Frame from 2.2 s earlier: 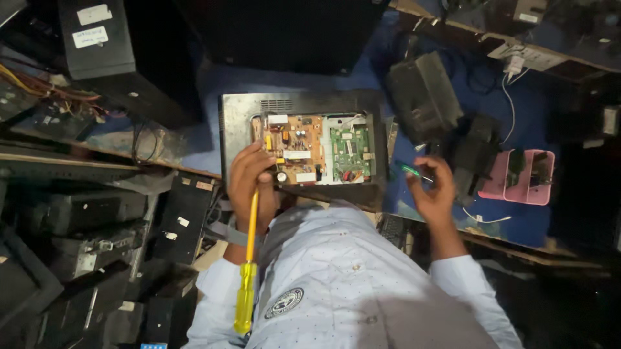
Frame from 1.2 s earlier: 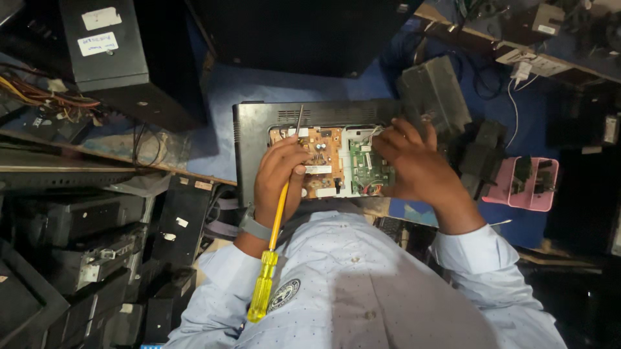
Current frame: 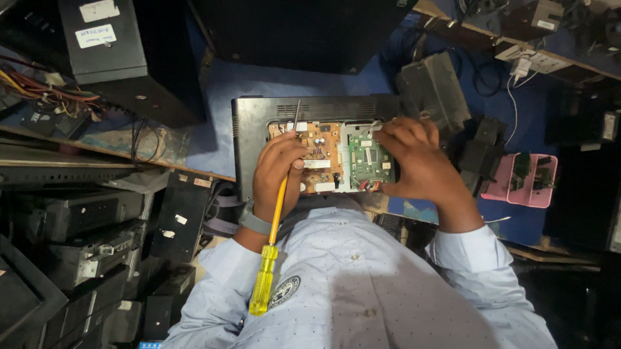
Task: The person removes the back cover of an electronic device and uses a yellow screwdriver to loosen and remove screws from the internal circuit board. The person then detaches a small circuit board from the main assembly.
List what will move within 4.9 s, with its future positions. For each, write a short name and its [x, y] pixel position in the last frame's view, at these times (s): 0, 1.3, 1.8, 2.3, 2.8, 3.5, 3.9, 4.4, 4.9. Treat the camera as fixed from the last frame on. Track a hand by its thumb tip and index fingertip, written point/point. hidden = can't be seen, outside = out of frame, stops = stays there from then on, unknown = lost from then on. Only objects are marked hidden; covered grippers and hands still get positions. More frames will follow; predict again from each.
yellow screwdriver: [278, 208] [276, 206] [233, 183] [244, 151] [262, 138] [266, 131] stops
small green circuit board: [370, 161] [374, 160] [373, 161] [372, 160] [369, 160] [373, 157] [382, 175] [388, 185] [390, 179]
left hand: [302, 157]/[305, 150] [296, 155]/[303, 148] [256, 136]/[258, 125] [246, 121]/[253, 99] [269, 111]/[279, 92] [254, 106]/[272, 80] [253, 93]/[256, 69] [367, 190]/[376, 156] [382, 187]/[377, 180]
right hand: [382, 191]/[376, 135] [381, 187]/[386, 135] [385, 192]/[383, 138] [384, 190]/[382, 137] [380, 191]/[380, 136] [382, 185]/[388, 137] [385, 186]/[404, 169] [392, 190]/[405, 186] [405, 182]/[424, 166]

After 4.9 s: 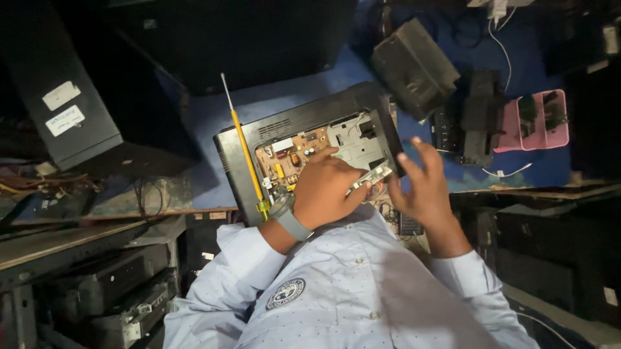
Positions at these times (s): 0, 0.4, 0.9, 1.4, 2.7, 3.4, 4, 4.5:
small green circuit board: [372, 177] [365, 169] [370, 175] [366, 170] [364, 176] [355, 162] [366, 166] [370, 170]
left hand: [366, 187]/[360, 181] [362, 181]/[350, 177] [364, 186]/[359, 177] [362, 181]/[361, 162] [367, 183]/[352, 183] [362, 176]/[344, 179] [366, 175]/[354, 175] [369, 176]/[362, 173]
right hand: [391, 173]/[402, 154] [394, 196]/[389, 182] [389, 184]/[376, 188] [391, 181]/[387, 179] [389, 181]/[387, 182] [390, 186]/[390, 187] [391, 210]/[388, 209] [380, 189]/[382, 187]

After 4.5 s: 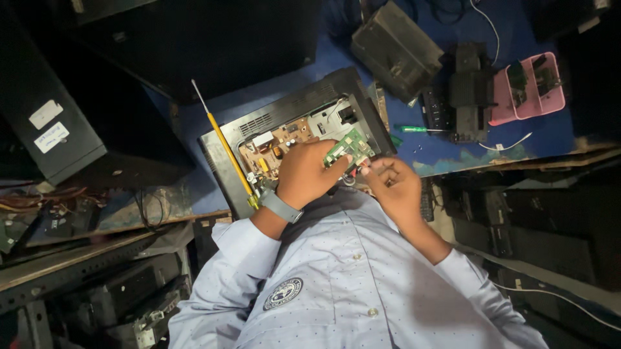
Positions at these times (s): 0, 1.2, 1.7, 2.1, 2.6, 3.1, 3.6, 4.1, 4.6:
small green circuit board: [349, 151] [355, 152] [356, 153] [356, 154] [357, 155] [360, 159] [358, 155] [359, 157] [354, 176]
left hand: [349, 157]/[343, 156] [356, 162]/[342, 164] [357, 165]/[344, 169] [357, 163]/[345, 167] [355, 165]/[345, 169] [359, 166]/[350, 169] [359, 162]/[349, 165] [360, 165]/[348, 170] [371, 205]/[349, 165]

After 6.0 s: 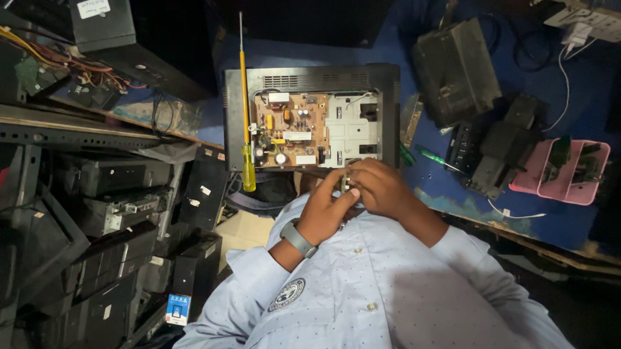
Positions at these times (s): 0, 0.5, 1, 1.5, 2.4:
small green circuit board: [345, 184] [340, 184] [322, 189] stops
left hand: [355, 192]/[350, 169] [349, 193]/[345, 171] [325, 180]/[335, 164] [317, 173]/[334, 164] [324, 171]/[336, 168]
right hand: [356, 183]/[351, 177] [354, 187]/[346, 175] [355, 177]/[358, 172] [359, 177]/[364, 172] [336, 177]/[335, 170]

